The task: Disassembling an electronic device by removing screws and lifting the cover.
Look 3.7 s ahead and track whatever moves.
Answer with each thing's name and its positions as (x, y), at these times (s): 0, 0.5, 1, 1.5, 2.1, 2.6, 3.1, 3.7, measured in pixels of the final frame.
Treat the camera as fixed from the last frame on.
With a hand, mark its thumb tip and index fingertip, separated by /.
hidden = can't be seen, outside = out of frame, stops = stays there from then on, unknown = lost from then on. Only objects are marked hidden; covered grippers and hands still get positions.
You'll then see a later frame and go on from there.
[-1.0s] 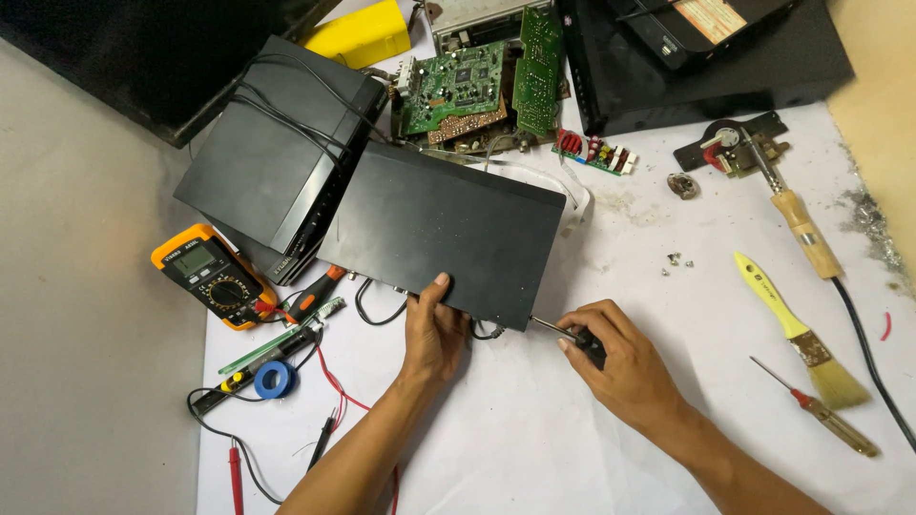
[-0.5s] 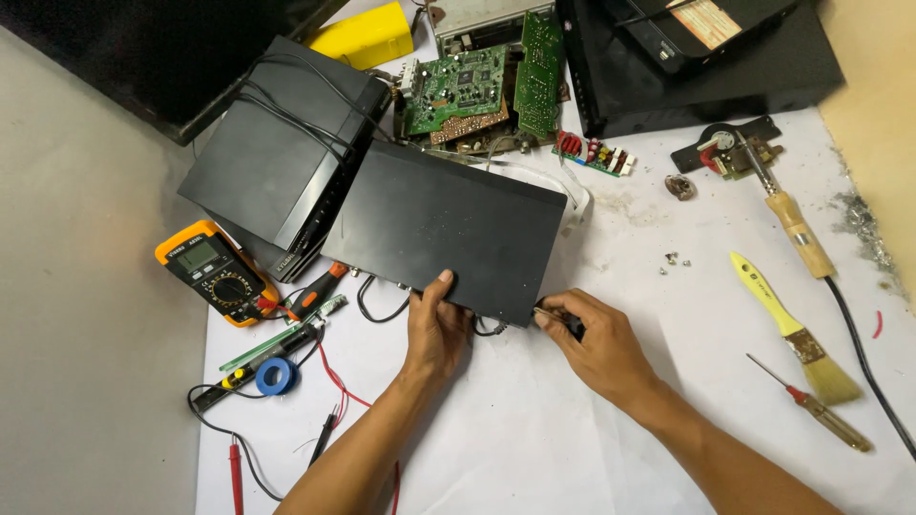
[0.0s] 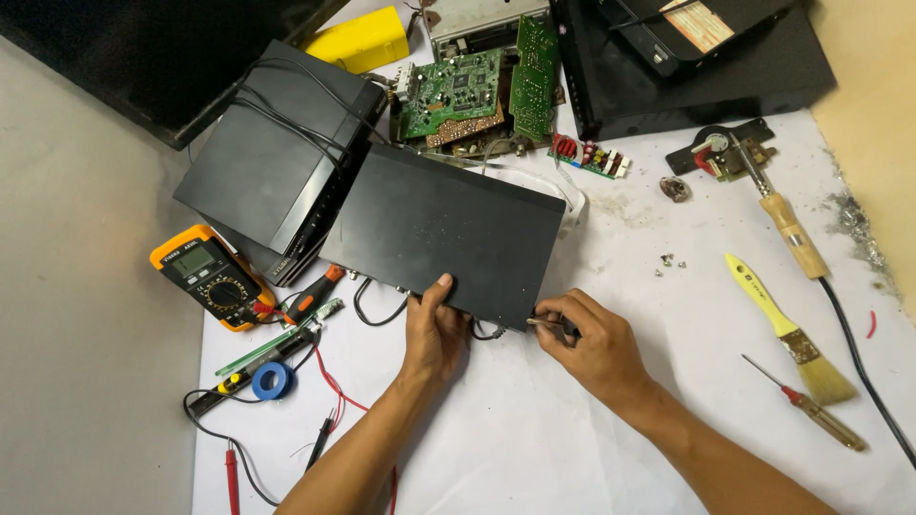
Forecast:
black DVD player body: (444, 240) (447, 244) (474, 255) (527, 298) (549, 283) (561, 276) (561, 275) (576, 272)
flat black metal top cover: (444, 235) (447, 238) (474, 252) (524, 298) (545, 280) (556, 273) (554, 271) (468, 245)
black-handled screwdriver: (558, 328) (683, 276) (607, 331) hidden hidden hidden hidden hidden
left hand: (452, 270)/(442, 261) (447, 279)/(431, 263) (446, 305)/(448, 279) (465, 322)/(471, 276) (495, 307)/(463, 256) (491, 308)/(478, 292) (487, 301)/(473, 307) (401, 253)/(416, 245)
right hand: (535, 324)/(538, 315) (680, 277)/(682, 268) (599, 344)/(601, 321) (621, 314)/(599, 295) (616, 308)/(604, 285) (628, 298)/(613, 294) (626, 300)/(619, 284) (634, 296)/(615, 295)

